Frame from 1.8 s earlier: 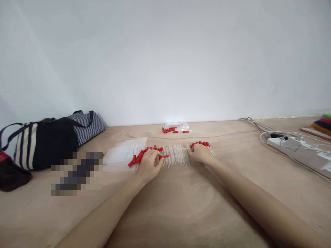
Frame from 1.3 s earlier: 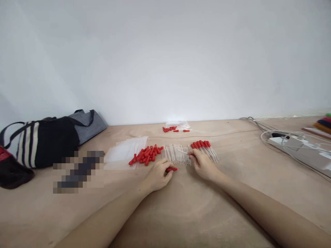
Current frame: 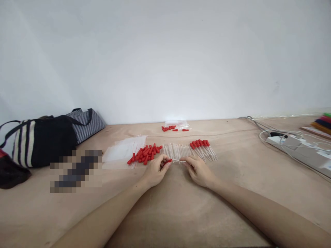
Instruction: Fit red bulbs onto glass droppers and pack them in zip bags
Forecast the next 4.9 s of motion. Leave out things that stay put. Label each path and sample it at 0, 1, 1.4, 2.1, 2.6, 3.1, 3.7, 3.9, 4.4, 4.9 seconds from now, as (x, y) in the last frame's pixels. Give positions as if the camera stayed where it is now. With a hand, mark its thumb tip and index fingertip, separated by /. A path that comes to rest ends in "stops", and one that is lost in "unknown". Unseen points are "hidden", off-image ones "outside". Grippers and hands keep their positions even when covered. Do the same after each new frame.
red rubber bulb: (168, 161) (167, 161) (168, 165) (169, 165) (168, 166) (171, 162) (196, 143) (195, 143) hidden hidden
clear glass dropper tube: (179, 161) (177, 162) (178, 164) (179, 164) (178, 164) (182, 162) (200, 149) hidden hidden hidden
left hand: (170, 163)/(170, 162) (171, 164)/(172, 160) (173, 167)/(175, 163) (173, 168)/(173, 162) (174, 167)/(173, 165) (172, 167)/(170, 153) (157, 161)/(155, 155) (157, 161)/(155, 155) (155, 159)/(151, 155) (154, 155)/(153, 156)
right hand: (186, 164)/(179, 162) (184, 165)/(181, 167) (185, 165)/(182, 167) (183, 163)/(184, 170) (181, 164)/(181, 170) (185, 161)/(184, 164) (198, 148)/(199, 145) (196, 147)/(199, 145) (194, 151)/(193, 151) (194, 150)/(194, 153)

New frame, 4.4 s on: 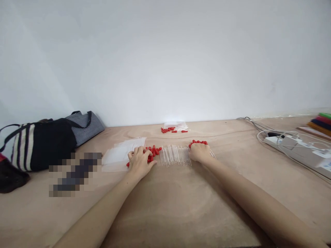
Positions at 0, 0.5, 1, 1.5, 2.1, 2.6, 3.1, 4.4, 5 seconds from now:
red rubber bulb: hidden (151, 158) (168, 164) (167, 163) (168, 165) (168, 168) (169, 171) (171, 168) (189, 147)
clear glass dropper tube: hidden (189, 146) (182, 159) (178, 162) (178, 165) (178, 167) (178, 169) (179, 168) hidden
left hand: (155, 161)/(151, 157) (154, 156)/(152, 158) (168, 166)/(171, 163) (169, 165)/(171, 163) (171, 167)/(172, 169) (172, 168)/(172, 171) (174, 172)/(173, 174) (172, 168)/(173, 171) (158, 159)/(158, 154)
right hand: (194, 153)/(193, 152) (193, 152)/(194, 154) (193, 161)/(184, 160) (187, 164)/(181, 166) (186, 165)/(183, 168) (188, 166)/(183, 168) (182, 169)/(183, 175) (184, 167)/(184, 173) (193, 153)/(193, 151)

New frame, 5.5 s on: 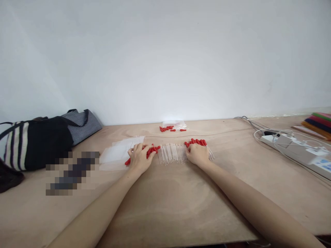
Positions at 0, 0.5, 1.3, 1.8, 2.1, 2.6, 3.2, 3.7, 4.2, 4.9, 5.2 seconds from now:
red rubber bulb: hidden hidden (163, 160) (164, 160) (165, 163) (165, 166) (165, 165) (167, 167) (170, 169) (167, 166) (167, 163)
clear glass dropper tube: hidden hidden (177, 159) (175, 162) (174, 164) (174, 164) (174, 163) (175, 166) (175, 168) (177, 166) (177, 163)
left hand: (154, 151)/(153, 148) (153, 148)/(153, 148) (165, 163)/(166, 161) (166, 162)/(168, 161) (167, 164)/(169, 166) (169, 166)/(170, 168) (169, 165)/(170, 167) (171, 167)/(171, 169) (173, 169)/(172, 171) (172, 168)/(173, 166) (172, 170)/(169, 158)
right hand: (189, 150)/(190, 153) (187, 152)/(189, 154) (183, 163)/(182, 165) (180, 165)/(178, 166) (181, 164)/(178, 166) (181, 162)/(179, 165) (181, 163)/(179, 165) (180, 165)/(180, 171) (178, 167)/(179, 174) (180, 165)/(179, 170) (180, 163)/(179, 168)

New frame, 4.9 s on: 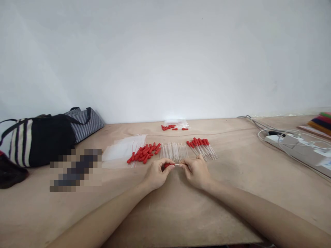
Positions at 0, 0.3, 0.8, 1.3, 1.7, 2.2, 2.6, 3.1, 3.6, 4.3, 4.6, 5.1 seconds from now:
red rubber bulb: (169, 165) (169, 162) (169, 166) (170, 163) (177, 154) (188, 144) stops
clear glass dropper tube: (178, 165) (178, 162) (179, 166) (179, 163) (184, 159) hidden hidden hidden hidden hidden hidden hidden
red rubber bulb: hidden hidden hidden hidden hidden hidden hidden (153, 151) (171, 164) (169, 162) (168, 163) (169, 166)
clear glass dropper tube: hidden hidden hidden hidden hidden hidden hidden hidden (192, 153) (179, 163) (177, 165) (178, 166)
left hand: (174, 166)/(175, 165) (174, 169)/(171, 157) (175, 167)/(177, 165) (172, 164)/(172, 163) (169, 162)/(166, 150) (158, 155)/(155, 150) (157, 151)/(156, 151) (157, 151)/(155, 151) (170, 167)/(172, 163) (170, 166)/(173, 162) (172, 164)/(173, 164) (172, 167)/(174, 167)
right hand: (182, 164)/(181, 169) (182, 162)/(181, 167) (181, 165)/(179, 171) (182, 163)/(181, 167) (187, 161)/(186, 163) (191, 150)/(191, 147) (189, 148)/(189, 150) (186, 151)/(186, 150) (193, 152)/(192, 153) (183, 167)/(180, 168) (183, 168)/(179, 169) (187, 167)/(180, 169)

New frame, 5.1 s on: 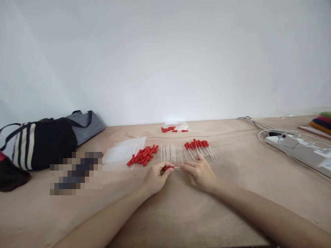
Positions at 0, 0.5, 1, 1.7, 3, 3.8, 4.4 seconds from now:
red rubber bulb: (169, 168) (172, 170) (170, 165) (168, 163) (187, 145) hidden hidden
red rubber bulb: hidden hidden hidden hidden hidden (155, 157) (169, 166)
clear glass dropper tube: hidden hidden hidden hidden hidden (187, 148) (178, 166)
left hand: (172, 169)/(174, 169) (175, 172)/(177, 171) (173, 167)/(174, 165) (172, 166)/(172, 161) (152, 158)/(145, 160) (157, 158)/(157, 159) (172, 169)/(173, 168)
right hand: (186, 169)/(180, 171) (182, 171)/(183, 176) (182, 167)/(181, 169) (183, 166)/(182, 167) (189, 150)/(191, 154) (190, 153)/(191, 153) (186, 169)/(182, 170)

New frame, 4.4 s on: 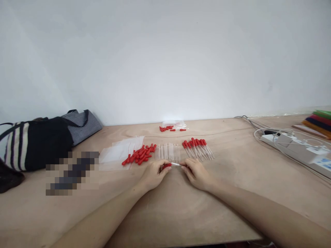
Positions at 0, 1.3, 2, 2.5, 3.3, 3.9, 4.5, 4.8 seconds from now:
red rubber bulb: (167, 165) (166, 168) (166, 169) (166, 170) (190, 144) (188, 144) hidden hidden
clear glass dropper tube: (176, 165) (176, 167) (175, 168) (174, 170) (195, 151) hidden hidden hidden
left hand: (170, 168)/(171, 167) (170, 168)/(172, 171) (170, 170)/(171, 173) (172, 171)/(171, 173) (153, 157)/(152, 153) (149, 155)/(146, 154) (151, 154)/(151, 153) (150, 150)/(150, 150)
right hand: (184, 168)/(180, 169) (185, 168)/(181, 171) (178, 168)/(180, 175) (176, 170)/(178, 175) (193, 148)/(192, 147) (190, 149)/(191, 149) (181, 151)/(183, 151) (178, 150)/(181, 152)

